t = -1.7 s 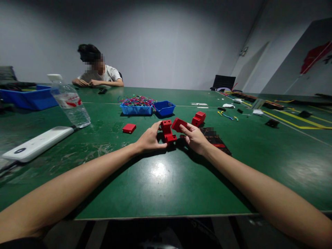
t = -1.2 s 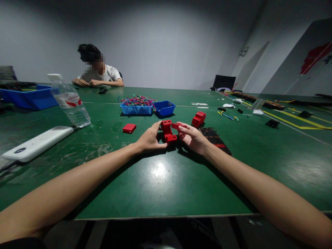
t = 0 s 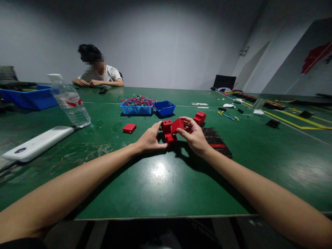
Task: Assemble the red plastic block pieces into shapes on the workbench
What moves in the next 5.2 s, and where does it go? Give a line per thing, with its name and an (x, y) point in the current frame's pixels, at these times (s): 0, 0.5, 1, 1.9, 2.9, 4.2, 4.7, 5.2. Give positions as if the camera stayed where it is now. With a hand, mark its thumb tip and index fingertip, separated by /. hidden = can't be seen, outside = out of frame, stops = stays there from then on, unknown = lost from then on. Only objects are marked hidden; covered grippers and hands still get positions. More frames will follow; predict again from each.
flat red plastic cover: (177, 126) (174, 128) (173, 130) (174, 130) (172, 130) (173, 130) (172, 133) (173, 134)
right hand: (177, 129)/(180, 119) (173, 136)/(172, 120) (175, 132)/(173, 123) (176, 130)/(173, 124) (174, 132)/(174, 125) (174, 131)/(172, 126) (171, 139)/(172, 121) (169, 152)/(171, 121)

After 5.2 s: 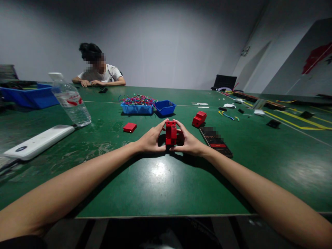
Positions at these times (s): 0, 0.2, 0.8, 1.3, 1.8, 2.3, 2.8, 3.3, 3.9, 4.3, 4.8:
flat red plastic cover: (130, 127) (130, 127) (128, 129) (142, 129) (164, 128) (176, 129) (176, 131) (177, 131) (179, 126) (180, 128) (184, 129)
left hand: (167, 148)/(170, 119) (162, 140)/(169, 120) (152, 128)/(143, 122) (162, 139)/(166, 121) (164, 153)/(171, 122) (168, 152)/(168, 124) stops
right hand: (170, 151)/(172, 120) (170, 148)/(172, 122) (172, 151)/(171, 123) (171, 150)/(170, 124) (171, 151)/(170, 123) (172, 149)/(171, 125) (174, 139)/(172, 126) (175, 137)/(174, 123) (180, 126)/(185, 119) (183, 122)/(183, 126) (189, 124)/(186, 126)

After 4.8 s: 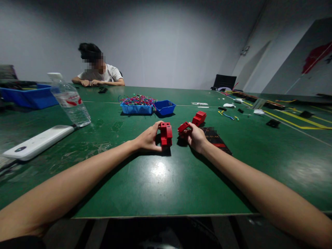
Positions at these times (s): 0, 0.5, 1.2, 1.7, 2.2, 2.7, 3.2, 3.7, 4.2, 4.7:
right hand: (188, 123)/(185, 125) (190, 119)/(184, 127) (177, 127)/(179, 128) (179, 124)/(181, 127) (178, 126)/(186, 128) (176, 132)/(184, 123) (177, 136)/(183, 123) (181, 119)/(178, 127) (178, 124)/(180, 129) (177, 129)/(180, 125)

